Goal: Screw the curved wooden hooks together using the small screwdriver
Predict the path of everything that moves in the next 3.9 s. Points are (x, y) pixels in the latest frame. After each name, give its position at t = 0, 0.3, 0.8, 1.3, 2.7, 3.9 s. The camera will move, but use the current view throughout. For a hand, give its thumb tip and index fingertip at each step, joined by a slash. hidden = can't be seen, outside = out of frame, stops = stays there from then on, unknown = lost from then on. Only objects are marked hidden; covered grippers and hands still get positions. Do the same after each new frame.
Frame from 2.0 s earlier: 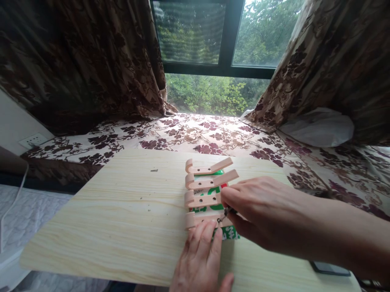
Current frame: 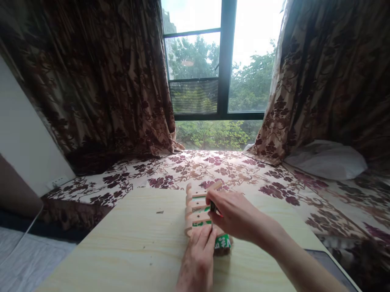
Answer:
small black-handled screwdriver: (213, 209) (211, 204) (213, 203) (214, 201) (217, 203) (214, 202)
right hand: (213, 213)/(211, 210) (211, 207)/(216, 209) (211, 208)/(219, 209) (213, 204)/(216, 205) stops

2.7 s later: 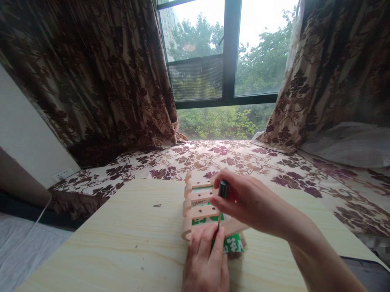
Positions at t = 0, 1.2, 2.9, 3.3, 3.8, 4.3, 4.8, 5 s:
small black-handled screwdriver: (222, 196) (218, 195) (219, 196) (216, 196) (214, 197) (214, 197) (214, 195) (216, 193)
left hand: (217, 252)/(223, 231) (215, 267)/(216, 238) (184, 256)/(192, 257) (216, 264)/(215, 241) (228, 254)/(219, 230) (225, 253)/(219, 230) stops
right hand: (214, 199)/(218, 196) (215, 198)/(217, 201) (216, 201)/(220, 204) (214, 202)/(219, 205) (211, 202)/(218, 203) (212, 203)/(215, 200) (210, 198)/(218, 199) (211, 196)/(213, 195)

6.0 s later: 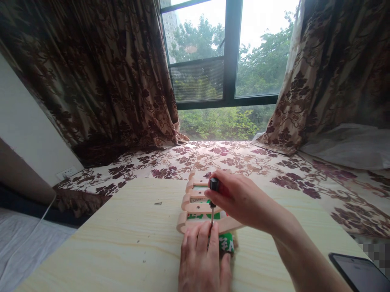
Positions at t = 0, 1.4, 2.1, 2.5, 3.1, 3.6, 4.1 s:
small black-handled screwdriver: (214, 190) (213, 192) (208, 200) (207, 201) (209, 202) (209, 200) (208, 198)
right hand: (208, 192)/(217, 194) (207, 195)/(213, 196) (215, 199)/(207, 201) (209, 198)/(210, 201) (205, 195)/(210, 195) (210, 196)/(212, 199) (207, 196)/(211, 196)

